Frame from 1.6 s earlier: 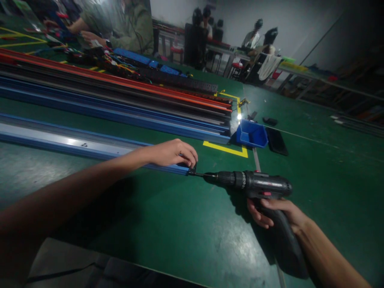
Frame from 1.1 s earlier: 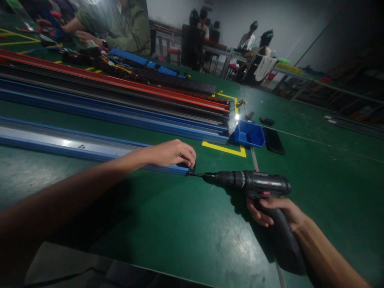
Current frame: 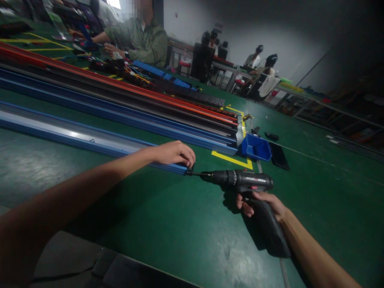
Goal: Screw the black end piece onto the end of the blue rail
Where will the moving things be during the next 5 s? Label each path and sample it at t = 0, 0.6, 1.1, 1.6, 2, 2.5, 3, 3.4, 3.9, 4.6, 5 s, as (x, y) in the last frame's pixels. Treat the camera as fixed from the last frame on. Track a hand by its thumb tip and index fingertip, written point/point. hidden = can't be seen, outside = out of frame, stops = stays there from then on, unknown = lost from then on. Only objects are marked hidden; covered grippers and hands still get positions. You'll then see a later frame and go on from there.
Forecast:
right hand: (253, 193)/(239, 198) (251, 197)/(244, 203) (250, 198)/(244, 203) (253, 201)/(241, 203) (252, 202)/(243, 206) stops

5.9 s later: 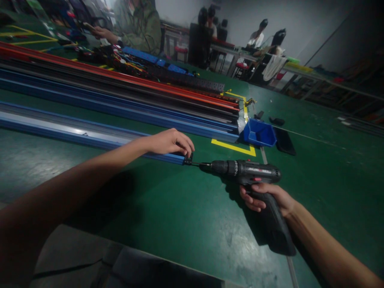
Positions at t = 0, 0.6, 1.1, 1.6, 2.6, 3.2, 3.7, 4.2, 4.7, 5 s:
black cordless drill: (254, 174) (254, 174) (251, 176) (252, 176) (267, 174) stops
left hand: (187, 153)/(188, 159) (187, 152)/(188, 159) (187, 153)/(189, 160) (187, 154)/(190, 159) (192, 161)/(193, 156) (192, 154)/(193, 153) (190, 145)/(193, 145) (193, 149)/(202, 150) (194, 150)/(202, 151) (195, 150)/(203, 147)
right hand: (252, 188)/(243, 193) (252, 188)/(244, 193) (250, 192)/(241, 197) (252, 193)/(242, 196) (268, 194)/(252, 192) (268, 192)/(252, 191) (267, 192)/(251, 190) stops

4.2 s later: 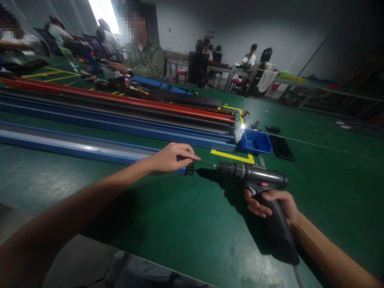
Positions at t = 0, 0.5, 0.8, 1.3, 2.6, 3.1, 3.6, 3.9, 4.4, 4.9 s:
black cordless drill: (261, 178) (262, 178) (261, 178) (262, 177) (257, 181) stops
left hand: (192, 160)/(201, 160) (194, 160)/(201, 161) (195, 160)/(202, 157) (195, 160)/(201, 148) (188, 167)/(195, 161) (183, 173)/(196, 160) (183, 173)/(196, 161) (183, 172)/(195, 162) (184, 172)/(194, 164) (184, 172)/(194, 164)

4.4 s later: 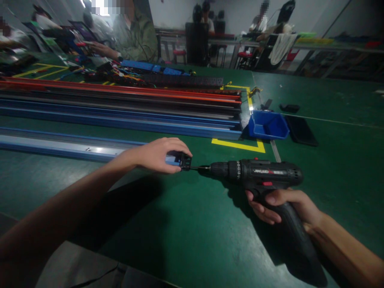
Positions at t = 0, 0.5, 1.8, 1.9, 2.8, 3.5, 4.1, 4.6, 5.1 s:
left hand: (179, 168)/(191, 158) (178, 168)/(190, 158) (188, 156)/(187, 159) stops
right hand: (269, 201)/(250, 198) (269, 201)/(250, 198) (263, 196)/(252, 202) (263, 195)/(251, 201) (262, 195)/(249, 201) (259, 195)/(251, 202) stops

